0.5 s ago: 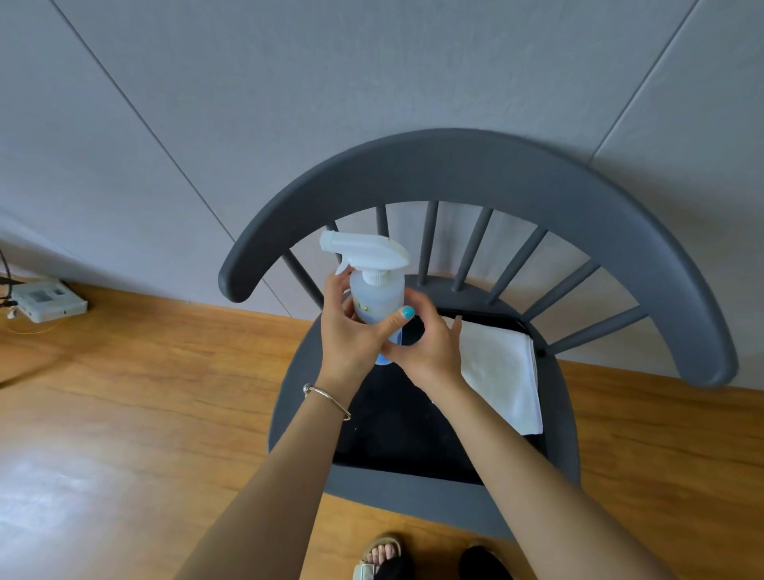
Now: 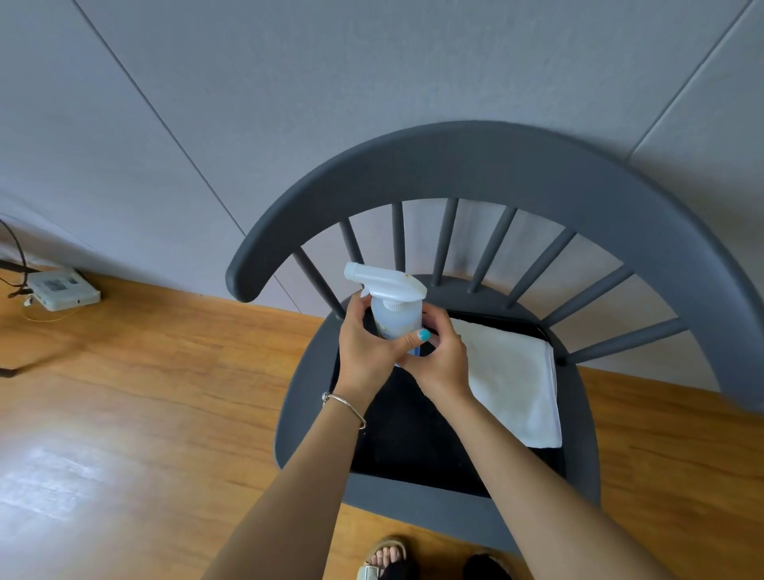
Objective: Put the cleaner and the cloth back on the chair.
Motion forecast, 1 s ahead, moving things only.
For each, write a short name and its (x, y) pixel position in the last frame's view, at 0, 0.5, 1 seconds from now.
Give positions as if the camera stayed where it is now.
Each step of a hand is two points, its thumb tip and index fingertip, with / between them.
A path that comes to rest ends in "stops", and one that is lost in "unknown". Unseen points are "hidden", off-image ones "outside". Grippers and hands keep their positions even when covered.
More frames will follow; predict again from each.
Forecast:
left hand: (424, 335)/(388, 293) (424, 329)/(384, 290) (390, 328)/(342, 301)
right hand: (381, 346)/(409, 305) (385, 340)/(410, 304) (450, 339)/(466, 256)

